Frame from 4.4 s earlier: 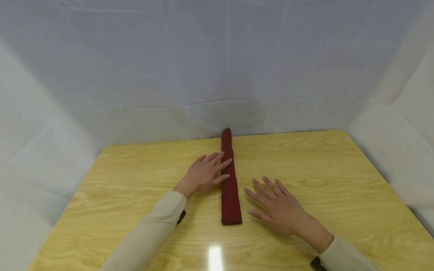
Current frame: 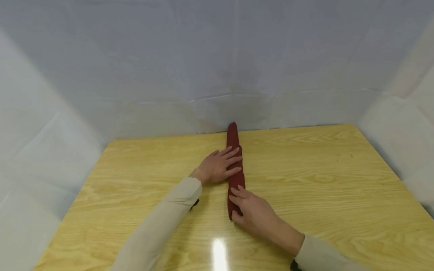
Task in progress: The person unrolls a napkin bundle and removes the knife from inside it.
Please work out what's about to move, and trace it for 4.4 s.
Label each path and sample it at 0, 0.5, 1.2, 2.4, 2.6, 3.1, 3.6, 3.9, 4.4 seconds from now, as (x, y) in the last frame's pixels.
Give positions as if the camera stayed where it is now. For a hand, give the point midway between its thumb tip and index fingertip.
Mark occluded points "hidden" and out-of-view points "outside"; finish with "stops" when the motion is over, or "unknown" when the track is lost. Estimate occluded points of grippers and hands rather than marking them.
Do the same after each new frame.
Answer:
dark red cloth napkin: (236, 178) (236, 178) (236, 178) (236, 180) (237, 182) (240, 184) stops
right hand: (225, 202) (225, 198) (228, 195) (246, 191) (251, 195) (268, 200) (273, 203) (275, 206) (279, 208)

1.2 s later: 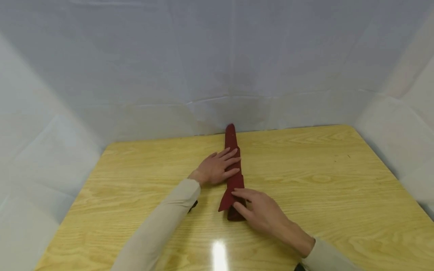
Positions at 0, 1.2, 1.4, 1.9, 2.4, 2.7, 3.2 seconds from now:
dark red cloth napkin: (235, 179) (235, 182) (236, 183) (238, 185) stops
right hand: (227, 196) (244, 192) (250, 195) (267, 201) (272, 204) (274, 207) (278, 209)

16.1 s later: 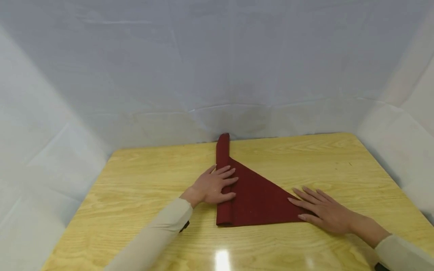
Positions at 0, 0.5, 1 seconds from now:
left hand: (230, 184) (225, 184) (212, 183)

